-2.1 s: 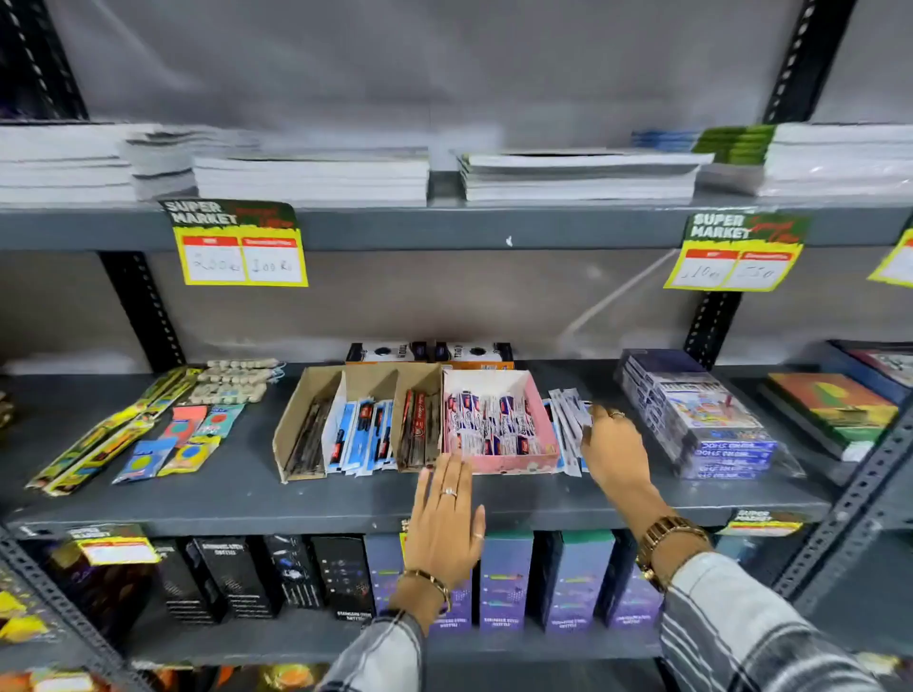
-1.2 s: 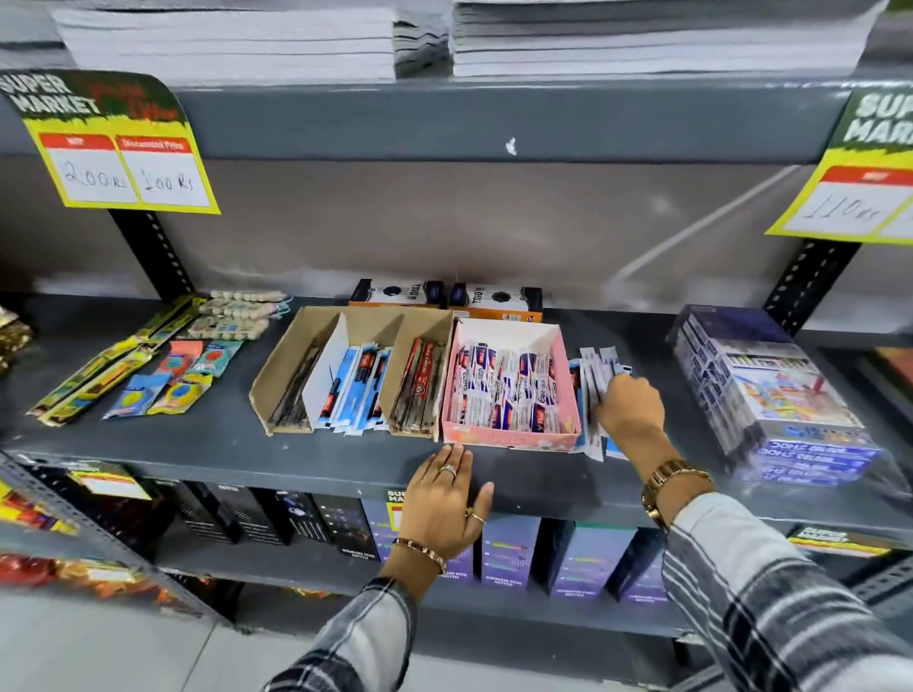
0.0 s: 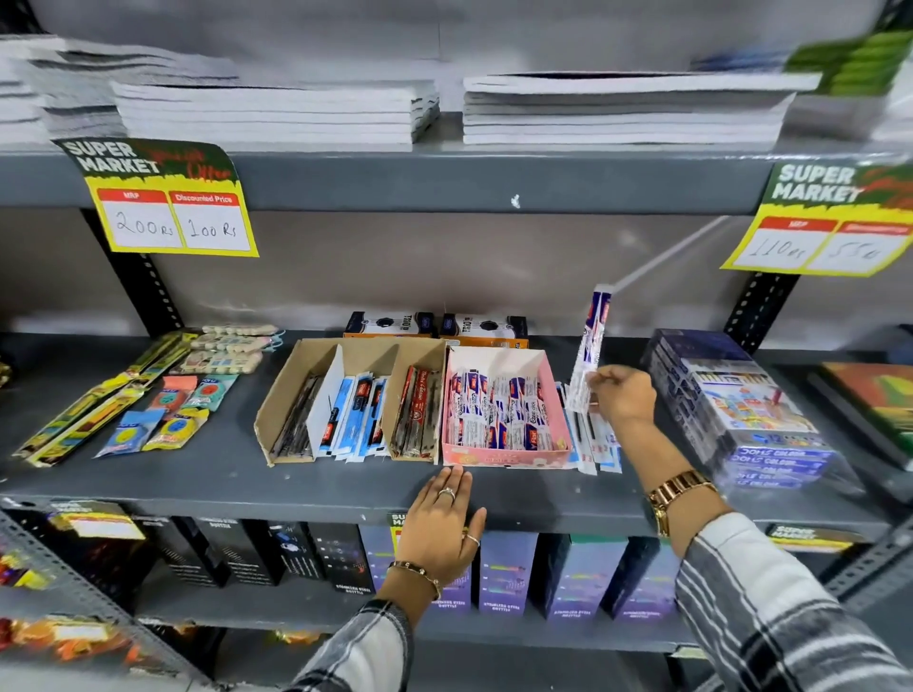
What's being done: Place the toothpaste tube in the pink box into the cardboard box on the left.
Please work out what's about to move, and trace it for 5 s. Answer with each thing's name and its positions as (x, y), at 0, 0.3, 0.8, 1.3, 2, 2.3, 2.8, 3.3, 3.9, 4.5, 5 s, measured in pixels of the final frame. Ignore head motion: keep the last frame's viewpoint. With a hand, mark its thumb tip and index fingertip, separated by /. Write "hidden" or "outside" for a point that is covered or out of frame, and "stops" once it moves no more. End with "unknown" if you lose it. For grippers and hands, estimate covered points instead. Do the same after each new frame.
white and purple pen packet: (589, 348) (562, 354) (493, 403) (512, 411) hidden hidden hidden hidden hidden hidden hidden
light blue pen packet: hidden hidden hidden hidden hidden hidden (569, 408) (571, 365) (415, 372) (332, 404) (333, 416)
left hand: (486, 504)/(468, 458) (474, 500)/(462, 457) (457, 503)/(439, 516) (468, 532)/(436, 513) (488, 556)/(448, 511) (491, 559)/(453, 514) (490, 560)/(453, 517) (481, 531)/(451, 523) (354, 509)/(331, 513) (343, 538)/(320, 514) (346, 542)/(320, 513)
right hand: (593, 383)/(586, 381) (571, 384)/(564, 383) (505, 411)/(505, 413) (521, 390)/(527, 392) (579, 435)/(590, 435) (582, 435)/(595, 432) (572, 427)/(586, 429) (572, 390)/(578, 395) (422, 395)/(435, 389) (352, 402)/(349, 403) (357, 410)/(360, 405)

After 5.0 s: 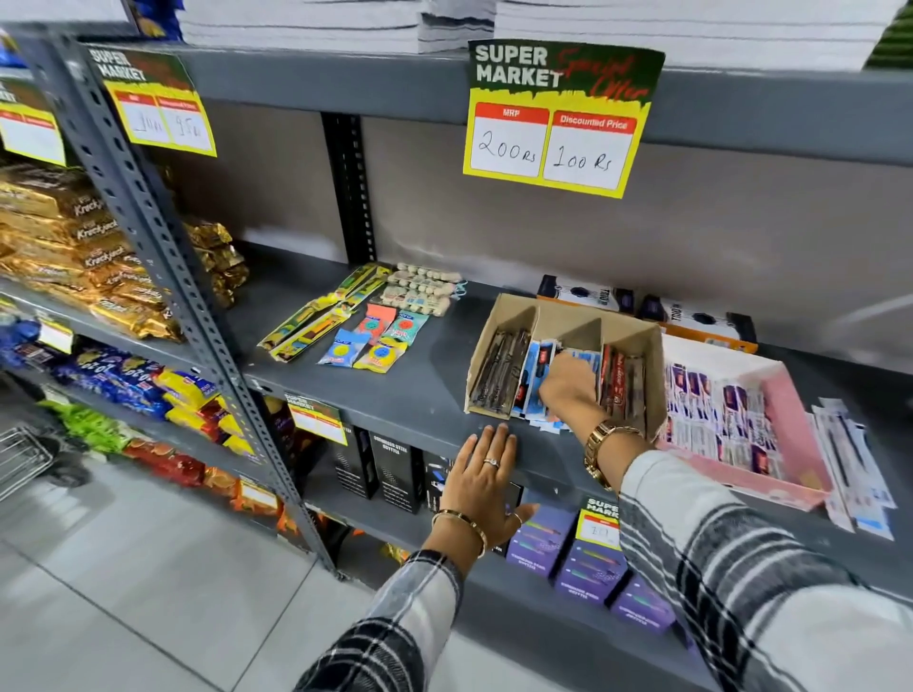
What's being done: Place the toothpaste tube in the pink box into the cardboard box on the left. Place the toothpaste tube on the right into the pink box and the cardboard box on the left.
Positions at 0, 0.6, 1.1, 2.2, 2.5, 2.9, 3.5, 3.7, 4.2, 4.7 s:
white and purple pen packet: hidden hidden hidden (855, 443) (860, 440) (880, 404) (779, 412) (754, 419) (752, 422) (743, 421)
left hand: (536, 509)/(500, 470) (561, 501)/(509, 474) (682, 548)/(625, 510) (733, 562)/(669, 510) (734, 566)/(667, 517) (735, 563)/(658, 527) (761, 602)/(704, 482) (728, 571)/(695, 479) (713, 574)/(696, 481) (724, 578)/(674, 514)
right hand: (559, 379)/(559, 374) (611, 347)/(603, 341) (821, 419)/(803, 403) (859, 475)/(862, 467) (867, 475)/(877, 474) (904, 440)/(882, 431) (800, 428)/(794, 427) (782, 428)/(788, 428) (743, 421)/(756, 420) (776, 404)/(772, 406)

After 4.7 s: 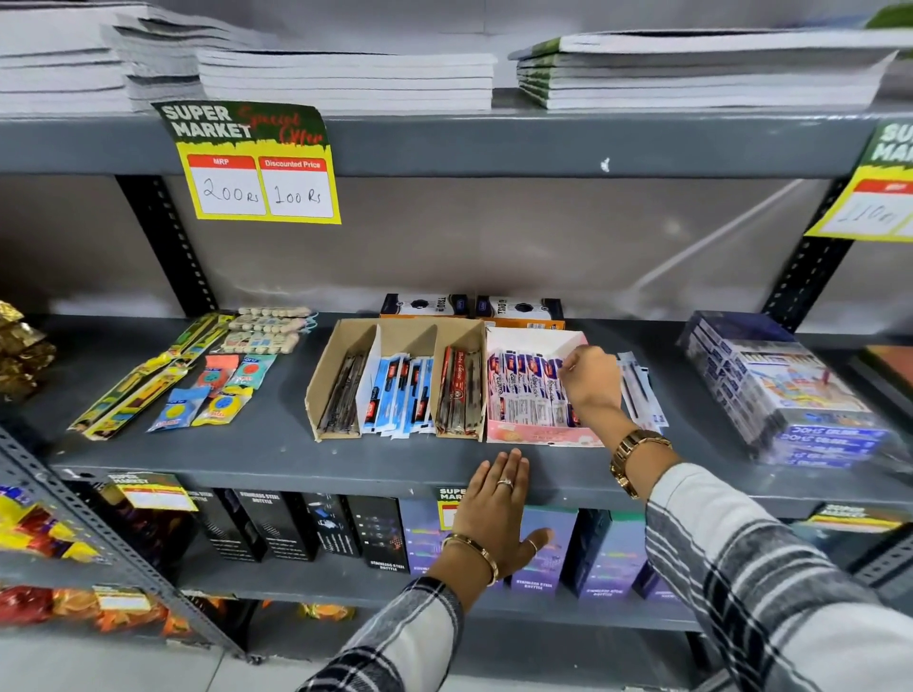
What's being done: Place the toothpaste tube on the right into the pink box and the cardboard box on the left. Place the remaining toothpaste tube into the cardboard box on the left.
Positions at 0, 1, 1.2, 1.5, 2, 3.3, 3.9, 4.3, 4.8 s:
white and purple pen packet: hidden (637, 382) (635, 377) (631, 358) (618, 336) (556, 387) hidden hidden hidden
left hand: (554, 523)/(518, 481) (586, 528)/(559, 459) (590, 525)/(562, 447) (591, 536)/(559, 470) (595, 505)/(558, 489) (559, 524)/(532, 481) (555, 496)/(529, 481) (555, 494)/(528, 484) (559, 532)/(529, 495)
right hand: (571, 367)/(571, 369) (630, 405)/(649, 404) (640, 402)/(647, 397) (647, 387)/(645, 386) (630, 366)/(624, 364) (569, 379)/(574, 377) (649, 398)/(661, 391) (641, 398)/(662, 394) (667, 396)/(678, 392)

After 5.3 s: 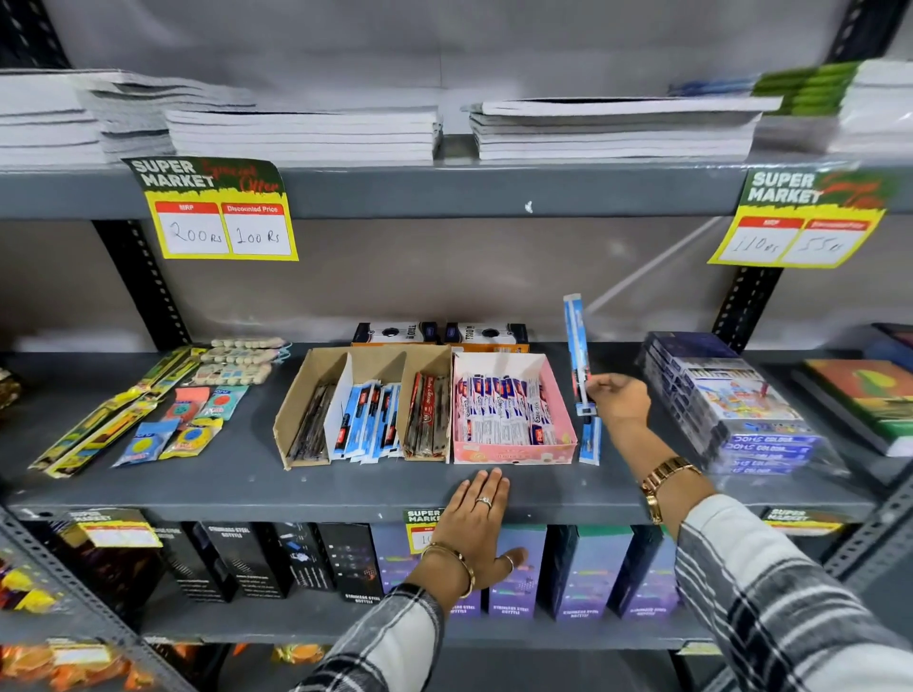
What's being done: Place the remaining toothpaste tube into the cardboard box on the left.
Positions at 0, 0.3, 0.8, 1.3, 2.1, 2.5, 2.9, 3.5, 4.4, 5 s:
light blue pen packet: (579, 355) (543, 357) (409, 373) (361, 399) (350, 420) stops
light blue pen packet: (591, 432) (591, 432) (591, 432) (591, 432) (591, 432) (591, 432) (591, 432) (591, 432) (591, 432) (586, 395)
left hand: (524, 539)/(504, 466) (515, 536)/(485, 509) (398, 542)/(373, 527) (350, 526)/(320, 475) (355, 551)/(330, 526) (358, 553)/(331, 534) (357, 530)/(323, 470) (431, 531)/(402, 520) (509, 540)/(472, 512) (509, 557)/(471, 520)
right hand: (594, 390)/(588, 384) (554, 390)/(547, 388) (421, 398)/(422, 393) (371, 401)/(363, 411) (363, 443)/(364, 417) (363, 468)/(353, 425) (359, 464)/(358, 419) (464, 375)/(463, 369) (602, 417)/(613, 418) (590, 413)/(611, 410)

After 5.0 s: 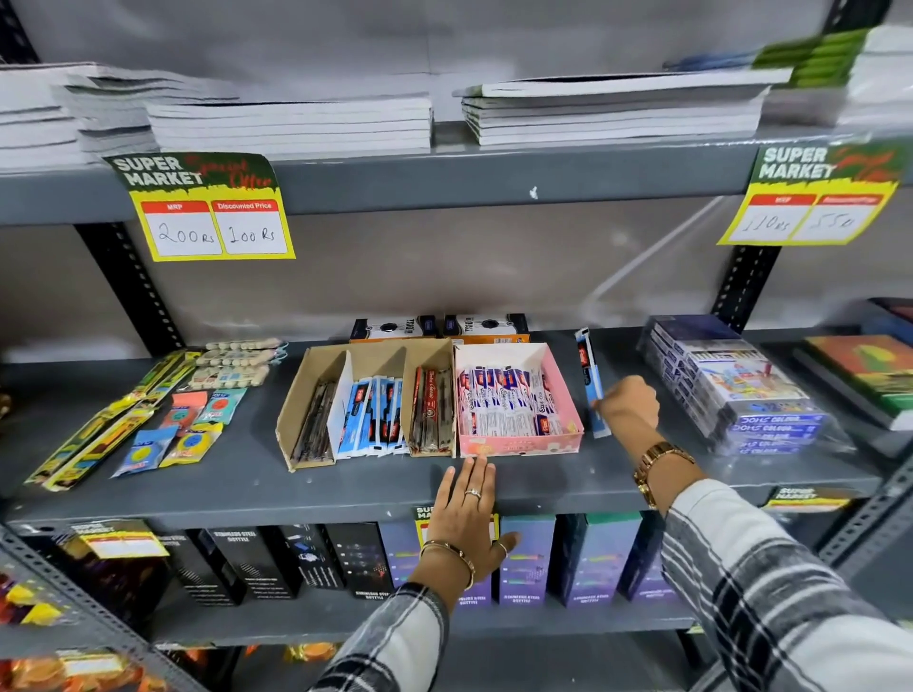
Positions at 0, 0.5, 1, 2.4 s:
light blue pen packet: (592, 382) (548, 332) (461, 345) (366, 414)
left hand: (521, 549)/(480, 513) (511, 519)/(490, 453) (424, 566)/(398, 501) (353, 555)/(327, 507)
right hand: (595, 401)/(617, 397) (568, 363)/(565, 358) (467, 374)/(464, 377) (364, 399)/(373, 393)

